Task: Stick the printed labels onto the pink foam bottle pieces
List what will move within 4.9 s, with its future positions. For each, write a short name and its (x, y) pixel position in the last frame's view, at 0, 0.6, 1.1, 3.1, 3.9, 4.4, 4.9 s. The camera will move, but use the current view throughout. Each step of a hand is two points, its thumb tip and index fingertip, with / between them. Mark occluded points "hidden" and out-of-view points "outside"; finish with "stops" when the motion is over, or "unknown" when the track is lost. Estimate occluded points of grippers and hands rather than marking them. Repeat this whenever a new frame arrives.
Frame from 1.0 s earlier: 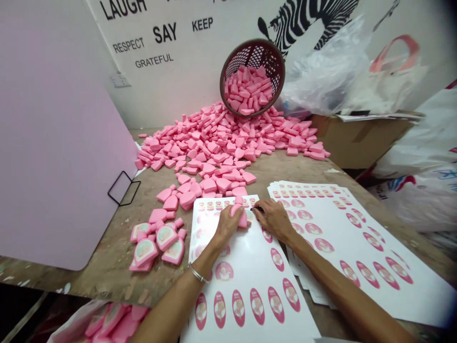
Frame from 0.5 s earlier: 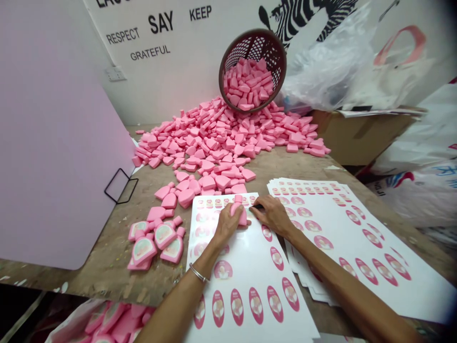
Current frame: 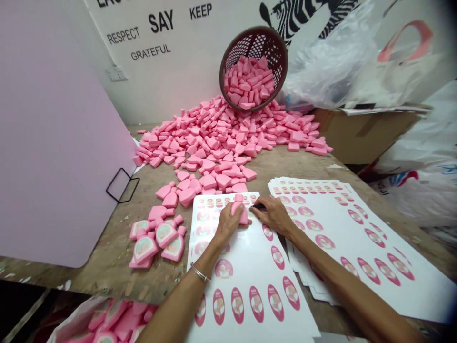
pink foam bottle: (241, 212) (238, 213) (232, 227) (151, 221) (143, 223) stops
black tweezers: (260, 207) (274, 206) (262, 225) hidden (245, 208) (246, 209) (254, 206)
pale green label: hidden (251, 210) (229, 237) hidden (143, 222) stops
left hand: (247, 203)/(243, 207) (230, 199)/(242, 206) (215, 209)/(242, 216) (169, 216)/(169, 209) (229, 211)/(226, 215) (229, 211)/(227, 214) (215, 207)/(225, 213)
right hand: (252, 207)/(255, 208) (260, 203)/(259, 201) (241, 224)/(238, 219) unknown

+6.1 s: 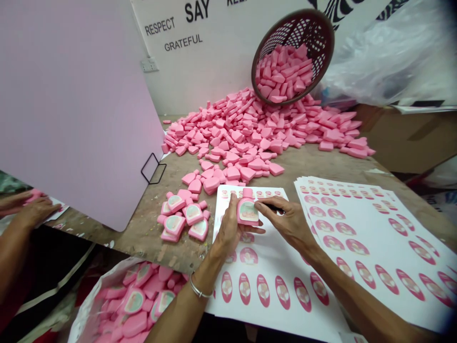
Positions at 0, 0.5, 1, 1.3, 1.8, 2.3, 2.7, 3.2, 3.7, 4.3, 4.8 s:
pink foam bottle: (248, 210) (246, 208) (246, 215) (183, 208) (175, 222) stops
pink foam bottle: hidden hidden hidden hidden (240, 193) (259, 234) (245, 233) (244, 236) (259, 268) (256, 253) (255, 254)
black tweezers: (273, 208) (269, 204) (266, 208) (269, 181) (254, 199) (315, 233) (395, 228) (423, 230) (290, 261) (291, 250) (290, 254)
sheet with pink labels: (366, 236) (366, 236) (366, 236) (366, 236) (366, 236) (366, 236) (339, 241) (362, 232) stops
pale green label: (248, 212) (247, 209) (247, 213) (215, 217) (174, 221) stops
pale green label: hidden hidden hidden hidden hidden hidden hidden (272, 265) (272, 265) (270, 253) (263, 258)
left hand: (237, 193)/(255, 199) (252, 206)/(253, 202) (245, 208)/(253, 209) (191, 199)/(193, 204) (229, 199)/(230, 199) (267, 226)/(262, 232) (250, 224)/(248, 227) (250, 228)/(247, 231) (265, 259)/(263, 258) (263, 242)/(261, 243) (239, 232)/(261, 240)
right hand: (257, 205)/(255, 203) (256, 204)/(260, 201) (249, 220)/(253, 201) (255, 186)/(259, 180) (240, 201)/(246, 191) (303, 234)/(314, 231) (373, 222)/(374, 226) (393, 222)/(390, 227) (284, 258)/(285, 260) (279, 247)/(286, 249) (273, 250)/(269, 244)

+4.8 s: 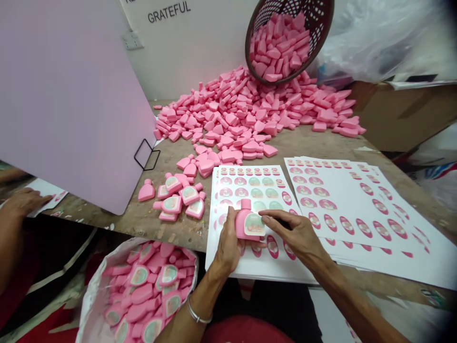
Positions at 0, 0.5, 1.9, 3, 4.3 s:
pink foam bottle: (246, 222) (248, 222) hidden (189, 227) (189, 227)
pink foam bottle: hidden hidden hidden (257, 198) (267, 220)
black tweezers: (278, 221) (276, 223) (271, 150) (309, 202) (311, 216)
pale green label: (254, 225) (249, 224) hidden (188, 226) (188, 226)
left hand: (232, 205)/(253, 212) (231, 205)/(256, 212) (192, 185)/(184, 179) (269, 190)/(265, 194) (258, 203)/(278, 215)
right hand: (263, 218)/(260, 215) (260, 219)/(256, 217) (263, 151)/(274, 147) (294, 201)/(292, 199) (295, 211)/(290, 209)

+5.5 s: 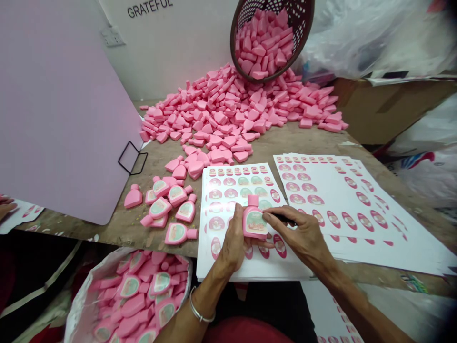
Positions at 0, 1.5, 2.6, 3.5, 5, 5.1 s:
pink foam bottle: (254, 219) (167, 202) (169, 212) stops
black tweezers: (283, 218) (204, 164) (266, 205) (266, 203) (263, 208) (263, 208)
pale green label: (256, 222) hidden (169, 212) stops
pale green label: hidden hidden (253, 209) (253, 208) (237, 212) (237, 212)
left hand: (239, 204)/(264, 215) (173, 187)/(164, 175) (248, 203)/(245, 204) (248, 202)/(245, 204) (219, 195)/(244, 198) (219, 195)/(244, 198)
right hand: (265, 215)/(263, 214) (206, 170)/(201, 165) (261, 203)/(262, 206) (260, 203)/(260, 203) (249, 206)/(245, 203) (249, 206)/(245, 202)

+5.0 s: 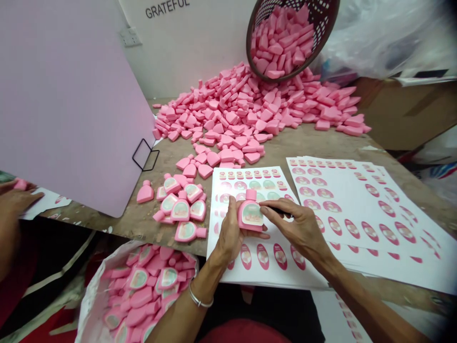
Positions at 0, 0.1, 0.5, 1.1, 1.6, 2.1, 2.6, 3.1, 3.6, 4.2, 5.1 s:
pink foam bottle: (250, 212) (250, 213) (251, 213) (250, 210) (255, 213) (256, 214) (257, 215) stops
pale green label: (252, 214) (252, 215) (253, 215) (251, 213) (257, 217) (266, 219) (262, 219) stops
left hand: (233, 196)/(258, 200) (233, 195)/(258, 200) (235, 196)/(260, 200) (247, 200)/(243, 194) (251, 204)/(248, 198) unknown
right hand: (264, 209)/(259, 205) (263, 209)/(259, 205) (263, 209)/(259, 204) (263, 220)/(259, 210) (260, 213)/(267, 222) (268, 210)/(276, 220) (264, 212)/(275, 223) (261, 213)/(271, 223) (261, 212)/(272, 223) (261, 214)/(272, 224) (265, 210)/(273, 223)

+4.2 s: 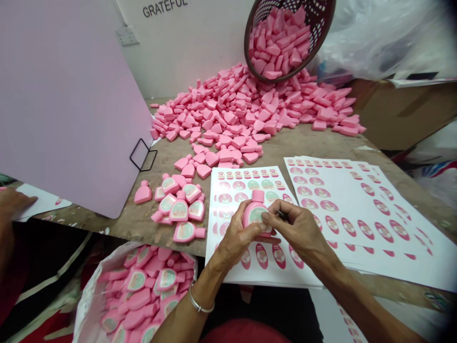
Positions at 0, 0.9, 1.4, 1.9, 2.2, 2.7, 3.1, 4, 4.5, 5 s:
black tweezers: (281, 215) (283, 211) (298, 203) (285, 212) (284, 212) (283, 213) (283, 214) (279, 217) (267, 215) (274, 206)
pale green label: (258, 217) (260, 218) (272, 209) (260, 216) (258, 216) (257, 216) (257, 216) (253, 214) (253, 213) (258, 221)
left hand: (268, 224)/(261, 205) (246, 204)/(266, 208) (241, 200)/(264, 207) (241, 201)/(256, 198) (241, 201)/(257, 199) (241, 202)/(256, 197) (240, 203)/(254, 198) (261, 218)/(255, 198) (259, 212)/(260, 206) (246, 209)/(257, 208)
right hand: (260, 213)/(270, 223) (264, 209)/(272, 223) (272, 205)/(279, 218) (263, 208)/(271, 220) (262, 209)/(270, 220) (261, 209)/(268, 219) (259, 209)/(266, 218) (258, 210)/(263, 219) (264, 210)/(265, 207) (256, 203)/(253, 197)

